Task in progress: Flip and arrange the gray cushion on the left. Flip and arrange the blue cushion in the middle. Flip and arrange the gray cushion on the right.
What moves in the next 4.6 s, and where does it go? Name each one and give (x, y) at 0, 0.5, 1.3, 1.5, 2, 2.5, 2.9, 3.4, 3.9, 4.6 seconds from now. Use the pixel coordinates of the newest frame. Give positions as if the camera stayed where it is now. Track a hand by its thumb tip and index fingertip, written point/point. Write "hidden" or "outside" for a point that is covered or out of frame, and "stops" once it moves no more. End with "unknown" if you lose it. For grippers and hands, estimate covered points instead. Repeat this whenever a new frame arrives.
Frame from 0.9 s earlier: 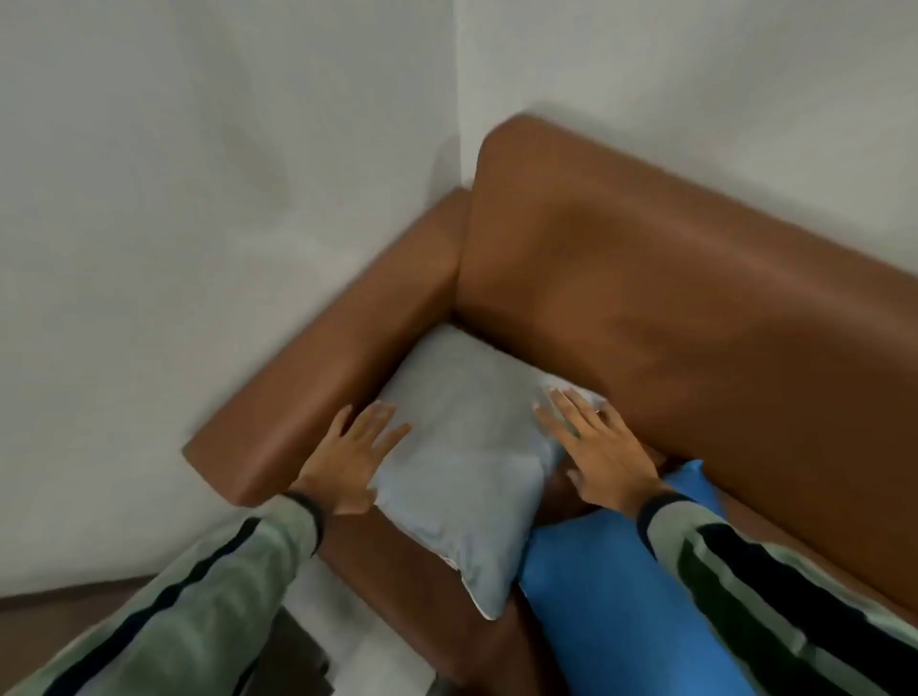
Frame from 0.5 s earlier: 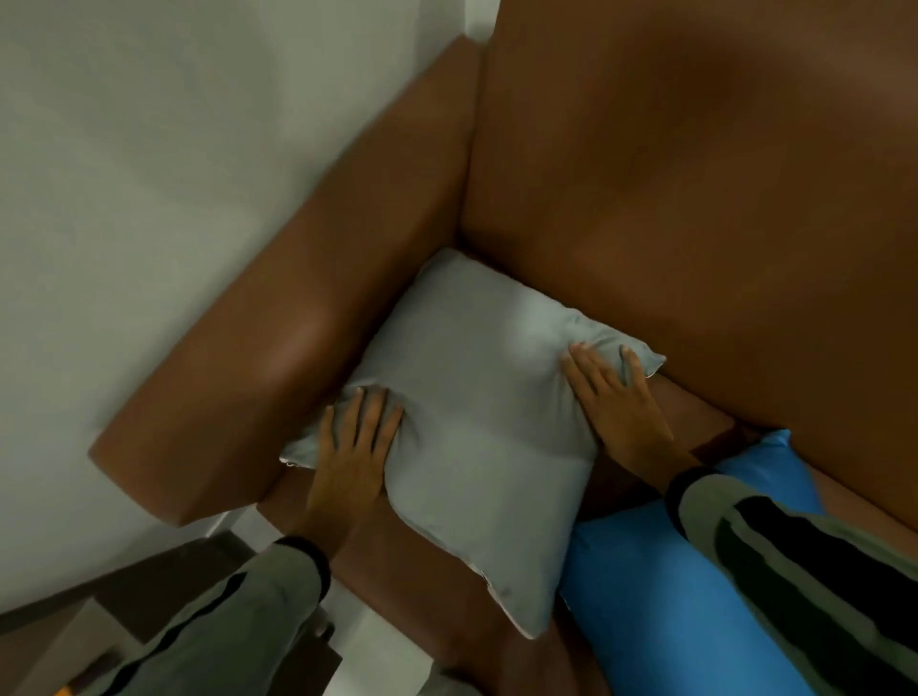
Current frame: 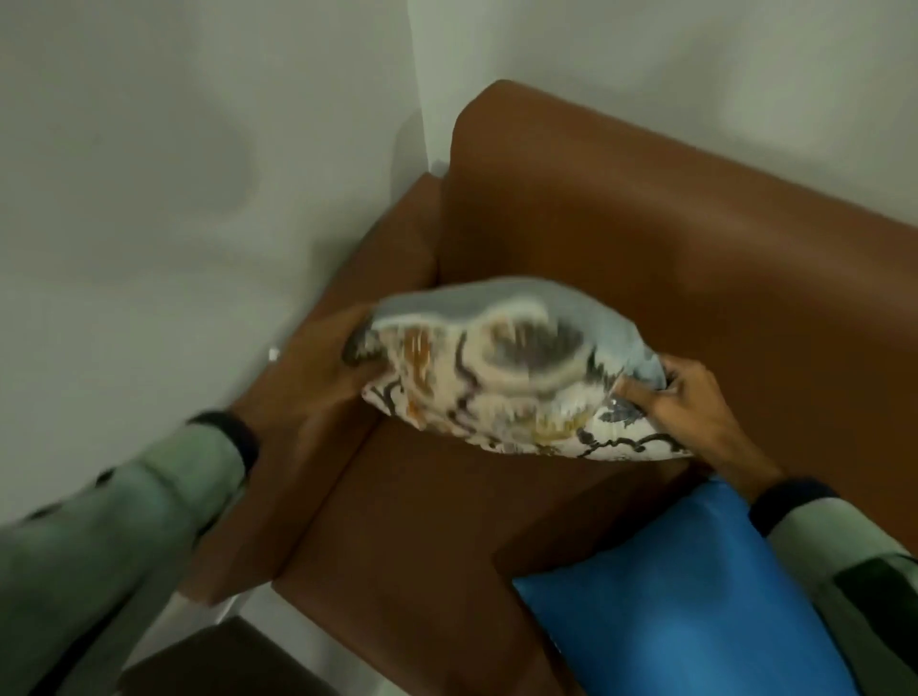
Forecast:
gray cushion with floral front: (509, 370) (505, 356) (482, 337) stops
blue cushion with fan-patterned front: (696, 610) (696, 610) (696, 610) (696, 610) (687, 652) (846, 489) (778, 503) (817, 515) (827, 517) (827, 517)
left hand: (391, 361)/(382, 310) (435, 361)/(440, 291) (504, 568)/(540, 508) (579, 671)/(586, 617) (599, 660)/(610, 587) (780, 532)/(713, 461) (698, 557)/(678, 448) (711, 568)/(747, 493) outside outside
right hand: (607, 388)/(610, 383) (550, 406)/(601, 379) (825, 678)/(812, 594) outside outside/(837, 689) outside (917, 599)/outside outside outside outside

